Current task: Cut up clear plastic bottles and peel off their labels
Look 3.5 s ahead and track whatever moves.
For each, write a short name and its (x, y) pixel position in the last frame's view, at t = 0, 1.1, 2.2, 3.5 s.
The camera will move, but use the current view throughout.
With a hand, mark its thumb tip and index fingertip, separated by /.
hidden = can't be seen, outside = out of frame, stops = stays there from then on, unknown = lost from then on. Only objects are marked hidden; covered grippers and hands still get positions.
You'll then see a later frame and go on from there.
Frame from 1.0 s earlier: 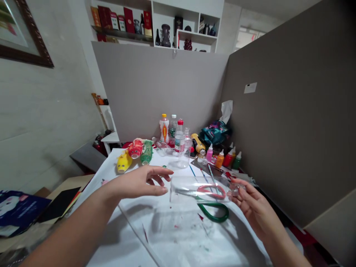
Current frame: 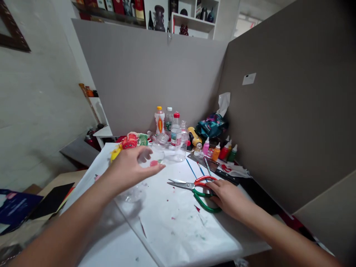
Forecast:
clear plastic bottle without label: (139, 174) (117, 150) (170, 190) (167, 194)
scissors with red and green handles: (197, 189) (179, 180) (170, 162) (170, 162)
left hand: (163, 164)/(153, 156) (136, 147)/(122, 135) (181, 201)/(171, 185) (177, 177)/(166, 191)
right hand: (215, 199)/(206, 189) (181, 190)/(183, 180) (199, 182)/(202, 175) (206, 157)/(207, 152)

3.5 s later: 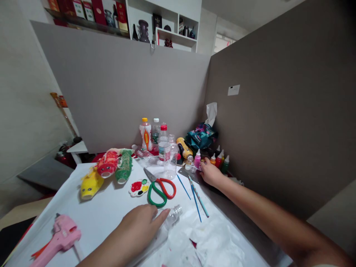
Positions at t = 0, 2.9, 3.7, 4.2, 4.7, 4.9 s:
clear plastic bottle without label: (156, 234) (159, 229) (160, 230) stops
small cut-off clear bottle neck: (190, 163) (188, 159) (184, 166) (193, 166) (227, 177) (224, 175)
left hand: (168, 207)/(154, 227) (169, 208)/(157, 227) (170, 208)/(157, 227) (169, 207)/(158, 227) (171, 207)/(162, 225) (171, 208)/(163, 225)
right hand: (199, 172)/(199, 166) (178, 168)/(181, 162) (184, 171)/(184, 163) (188, 169)/(189, 165) (221, 177)/(224, 177) (218, 177)/(222, 178)

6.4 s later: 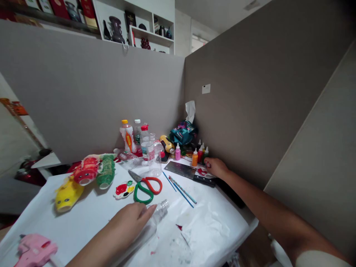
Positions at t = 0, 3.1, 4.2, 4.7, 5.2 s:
clear plastic bottle without label: (146, 226) (146, 227) (141, 241) (139, 240) (126, 226)
left hand: (156, 204)/(146, 224) (154, 204)/(144, 224) (155, 231)/(155, 216) (151, 240)/(148, 220) (146, 212)/(138, 201)
right hand: (203, 167)/(205, 165) (167, 164)/(169, 161) unknown

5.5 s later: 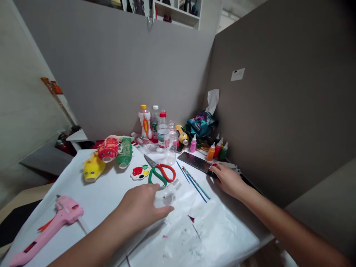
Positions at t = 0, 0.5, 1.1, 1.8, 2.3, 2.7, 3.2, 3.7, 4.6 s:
clear plastic bottle without label: (153, 211) (156, 213) (153, 220) (152, 219) (152, 218) (152, 217) stops
cleaver with black handle: (200, 164) (212, 150) (188, 188) (182, 190) (181, 191) (181, 191) (180, 191) (184, 184) (180, 189)
left hand: (169, 206)/(160, 193) (172, 213)/(165, 197) (172, 215)/(164, 205) (172, 212)/(164, 205) (171, 210)/(163, 201) stops
right hand: (219, 179)/(211, 171) (219, 168)/(220, 166) (210, 203)/(215, 210) (207, 207)/(211, 214) (204, 209)/(207, 216) (204, 211)/(207, 217) (204, 213)/(208, 218) (208, 205)/(208, 209) (206, 214)/(190, 187)

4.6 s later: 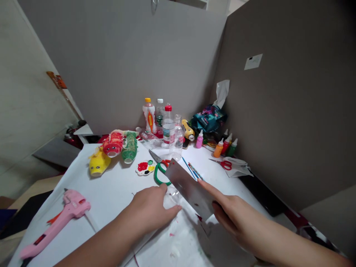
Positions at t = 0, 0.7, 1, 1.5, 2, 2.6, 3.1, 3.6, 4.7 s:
clear plastic bottle without label: (158, 212) (156, 214) (156, 216) (155, 217) (154, 216) (155, 213) (153, 214) (155, 217) (155, 219)
cleaver with black handle: (192, 191) (188, 189) (180, 183) (188, 189) (184, 185) (185, 184) (168, 172) (178, 181) (180, 182)
left hand: (178, 205)/(167, 198) (176, 208)/(165, 199) (172, 211)/(164, 198) (174, 202)/(162, 204) (172, 204)/(162, 201) (173, 203)/(163, 200) (171, 203)/(162, 201) (172, 210)/(164, 202) (174, 209)/(164, 202)
right hand: (217, 215)/(198, 185) (218, 218)/(192, 180) (207, 204)/(183, 172) (213, 212)/(190, 178) (208, 202)/(187, 173) (208, 204)/(186, 173) (190, 188)/(171, 162) (200, 197)/(180, 169) (202, 199)/(181, 171)

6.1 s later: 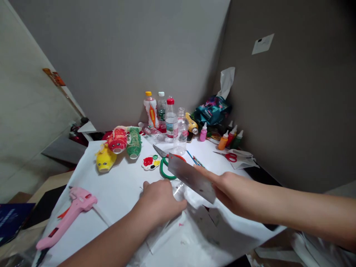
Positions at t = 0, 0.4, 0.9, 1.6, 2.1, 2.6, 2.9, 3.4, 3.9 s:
cleaver with black handle: (194, 179) (174, 165) (186, 173) (175, 165) (188, 175) (179, 170) (173, 167) (176, 170) (193, 182)
left hand: (184, 198)/(172, 196) (183, 200)/(172, 197) (183, 198)/(172, 198) (185, 200)/(174, 198) (184, 201)/(172, 199) (183, 200)/(172, 200) (181, 201)/(170, 195) stops
right hand: (216, 192)/(194, 167) (191, 174)/(176, 154) (206, 187)/(186, 162) (191, 176)/(176, 155) (211, 190)/(190, 165) unknown

